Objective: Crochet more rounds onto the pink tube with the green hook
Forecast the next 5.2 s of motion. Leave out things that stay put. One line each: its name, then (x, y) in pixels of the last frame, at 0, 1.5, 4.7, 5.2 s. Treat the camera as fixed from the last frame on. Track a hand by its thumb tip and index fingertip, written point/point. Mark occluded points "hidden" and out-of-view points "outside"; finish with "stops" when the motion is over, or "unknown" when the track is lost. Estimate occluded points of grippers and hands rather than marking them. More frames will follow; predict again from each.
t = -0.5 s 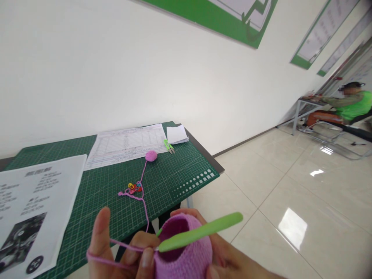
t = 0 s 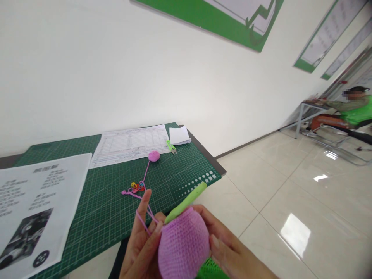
pink crocheted tube: (183, 245) (184, 253) (189, 270) (191, 275)
green crochet hook: hidden (191, 197) (227, 247) (231, 254)
right hand: (210, 246)/(183, 217) outside/(193, 257) (205, 275)/(203, 261) outside/(211, 258)

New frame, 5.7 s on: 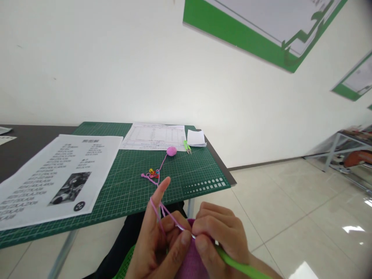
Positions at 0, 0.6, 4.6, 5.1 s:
pink crocheted tube: (200, 250) (201, 255) (194, 238) (196, 241)
green crochet hook: (232, 262) (241, 254) (222, 250) (215, 256)
right hand: (198, 236)/(197, 251) (209, 223)/(211, 251) (209, 228)/(204, 251) (199, 225)/(198, 248)

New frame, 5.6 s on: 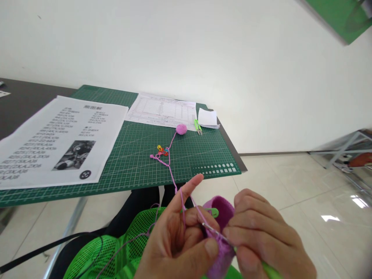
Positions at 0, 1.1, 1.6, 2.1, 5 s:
pink crocheted tube: (220, 236) (221, 234) (223, 235) (230, 246) (238, 261)
green crochet hook: (256, 260) (251, 254) (256, 263) hidden outside
left hand: (218, 235)/(199, 178) (229, 242)/(205, 182) (229, 240)/(180, 168) (229, 246)/(200, 174) (227, 241)/(196, 176)
right hand: (238, 242)/(229, 248) (237, 240)/(225, 240) (245, 274)/(227, 243) unknown

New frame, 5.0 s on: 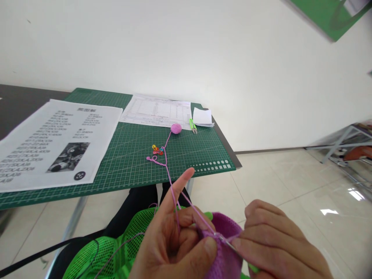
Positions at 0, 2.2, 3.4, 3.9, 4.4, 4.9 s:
pink crocheted tube: (224, 248) (227, 247) (213, 222) (217, 230) (236, 250) (232, 249)
green crochet hook: (259, 270) (271, 258) (244, 248) (250, 250) (296, 259) (278, 262)
left hand: (213, 230)/(187, 172) (221, 234)/(202, 183) (213, 212)/(181, 172) (217, 224)/(198, 177) (225, 244)/(212, 186) (226, 242)/(212, 187)
right hand: (258, 278)/(234, 253) (241, 222)/(236, 252) (218, 209)/(224, 239) (231, 223)/(226, 244) (261, 227)/(262, 256) (247, 229)/(252, 260)

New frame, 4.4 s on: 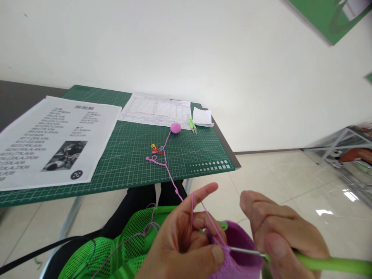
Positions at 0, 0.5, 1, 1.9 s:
pink crocheted tube: (237, 251) (232, 250) (242, 254) (229, 240)
green crochet hook: (299, 261) (280, 263) (307, 264) (263, 252)
left hand: (227, 246)/(213, 186) (227, 243)/(212, 187) (235, 255)/(225, 198) (231, 231)/(199, 174)
right hand: (263, 228)/(264, 258) (248, 230)/(254, 262) (284, 251)/(278, 272) (249, 257)/(231, 231)

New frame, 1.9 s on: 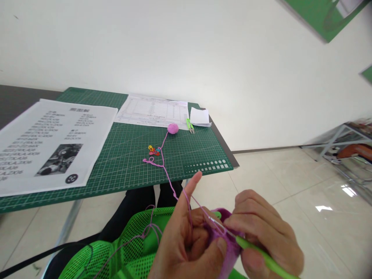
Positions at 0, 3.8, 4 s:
green crochet hook: (259, 253) (229, 197) (240, 159)
right hand: (244, 260)/(227, 233) (198, 195)/(217, 204) (199, 144)/(204, 157)

